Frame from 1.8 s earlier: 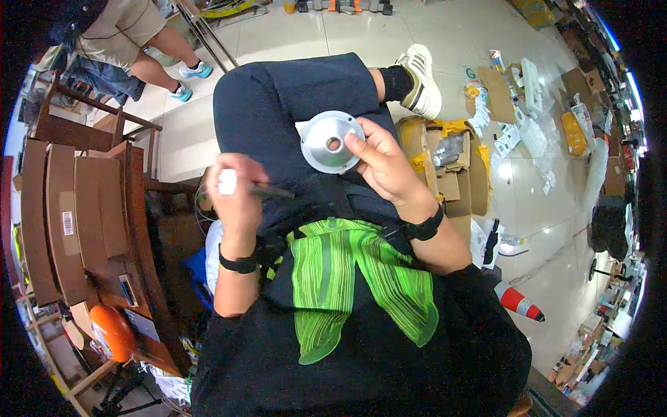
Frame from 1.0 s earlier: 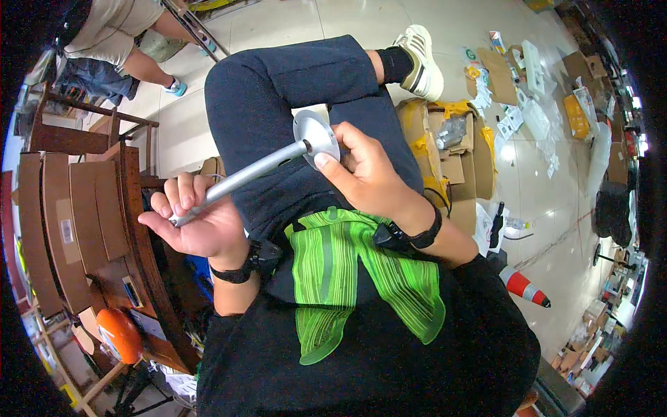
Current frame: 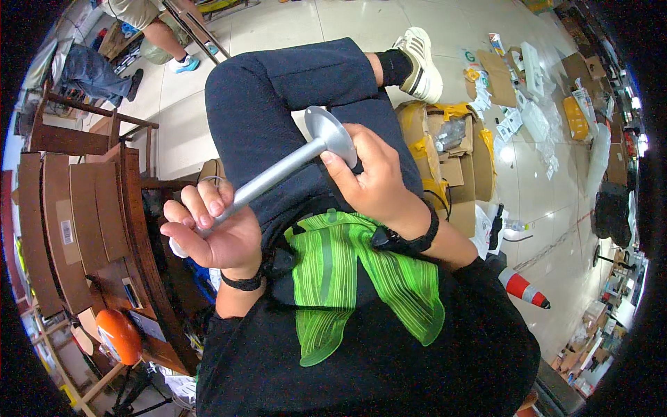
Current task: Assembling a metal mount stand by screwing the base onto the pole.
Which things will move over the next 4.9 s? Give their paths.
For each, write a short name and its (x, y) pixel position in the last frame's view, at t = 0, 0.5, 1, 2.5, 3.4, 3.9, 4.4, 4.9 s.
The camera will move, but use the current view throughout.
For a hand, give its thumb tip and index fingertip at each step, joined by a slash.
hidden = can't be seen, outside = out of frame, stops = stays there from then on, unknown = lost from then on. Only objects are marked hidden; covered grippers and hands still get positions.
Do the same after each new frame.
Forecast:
round silver metal base: (330, 137) (316, 140) (328, 139) (294, 187) (304, 193) stops
silver metal pole with white knobs: (253, 189) (256, 176) (257, 172) (217, 198) (217, 203) stops
left hand: (158, 238)/(192, 230) (162, 192)/(187, 206) (158, 195)/(185, 206) (176, 180)/(211, 201) (182, 186)/(221, 204) (184, 192)/(226, 208) stops
right hand: (329, 154)/(336, 138) (324, 160)/(338, 160) (324, 156)/(343, 157) (295, 228)/(288, 153) (299, 175)/(289, 177) (304, 196)/(290, 178) (312, 192)/(286, 187) (297, 232)/(291, 162)

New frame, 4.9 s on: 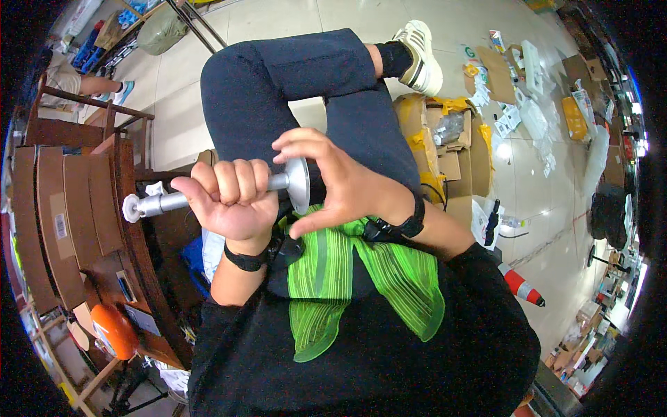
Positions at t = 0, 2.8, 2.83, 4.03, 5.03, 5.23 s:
round silver metal base: (298, 185) (312, 177) (309, 177) (444, 62) (447, 64) (451, 64)
silver metal pole with white knobs: (208, 194) hidden hidden (379, 117) (385, 125) (385, 124)
left hand: (173, 181)/(215, 200) (187, 167)/(230, 189) (185, 169)/(228, 190) (305, 170)/(343, 143) (341, 191)/(340, 187) (343, 186)/(342, 186)
right hand: (293, 224)/(288, 151) (305, 209)/(293, 168) (305, 205)/(290, 174) (474, 104)/(479, 36) (433, 55)/(418, 80) (433, 56)/(417, 80)

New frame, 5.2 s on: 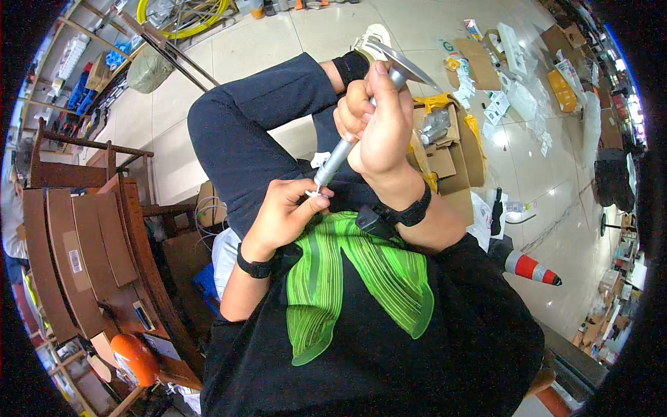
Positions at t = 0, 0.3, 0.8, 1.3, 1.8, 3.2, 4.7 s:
round silver metal base: (401, 66) (404, 64) (427, 82) (429, 72) (445, 80) (500, 116) (389, 54)
silver metal pole with white knobs: (354, 134) (351, 132) (358, 131) (359, 132) (360, 133) (366, 145) (342, 119)
left hand: (328, 198)/(329, 198) (324, 189)/(326, 193) (323, 184)/(321, 189) (343, 206)/(331, 199) (346, 207)/(319, 206) (332, 199)/(312, 204) (305, 164)/(322, 179)
right hand: (382, 62)/(372, 89) (384, 57)/(374, 85) (401, 72)/(382, 86) (422, 71)/(416, 95) (432, 74)/(423, 96) (483, 102)/(452, 120) (385, 57)/(381, 74)

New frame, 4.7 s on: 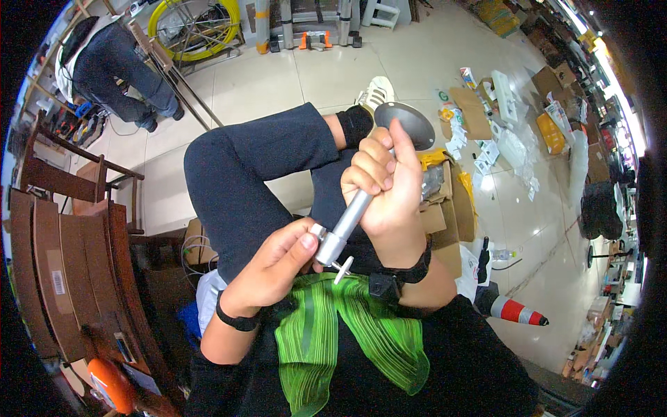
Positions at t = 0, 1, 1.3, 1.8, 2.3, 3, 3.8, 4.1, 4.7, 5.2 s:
round silver metal base: (406, 125) (424, 124) (432, 96) (430, 126) (522, 209) (452, 197) (462, 204) stops
silver metal pole with white knobs: (362, 200) (361, 211) (366, 171) (373, 191) (490, 202) (435, 212) stops
left hand: (315, 235)/(328, 247) (305, 250)/(325, 244) (312, 232)/(309, 199) (321, 254)/(313, 218) (266, 250)/(264, 228) (253, 245)/(253, 225) (276, 223)/(272, 211) unknown
right hand: (400, 125)/(397, 145) (393, 125)/(386, 151) (408, 98)/(383, 98) (411, 121)/(387, 113) (517, 200)/(512, 194) (434, 199)/(431, 210) (327, 202)/(327, 196) (319, 149)/(317, 149) (302, 44)/(299, 49) (298, 42)/(294, 49)

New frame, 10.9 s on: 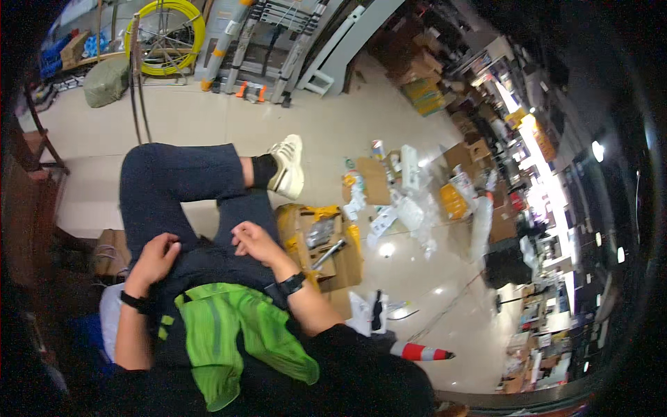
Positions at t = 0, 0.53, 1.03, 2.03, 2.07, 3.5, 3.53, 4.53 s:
left hand: (177, 247)/(174, 240) (184, 244)/(181, 236) (158, 237)/(155, 232) unknown
right hand: (236, 231)/(233, 233) (247, 227)/(247, 230) (301, 250)/(303, 246) (289, 244)/(292, 243) (291, 244)/(294, 243) (288, 247)/(290, 246) (288, 247)/(290, 246) (292, 239)/(295, 237)

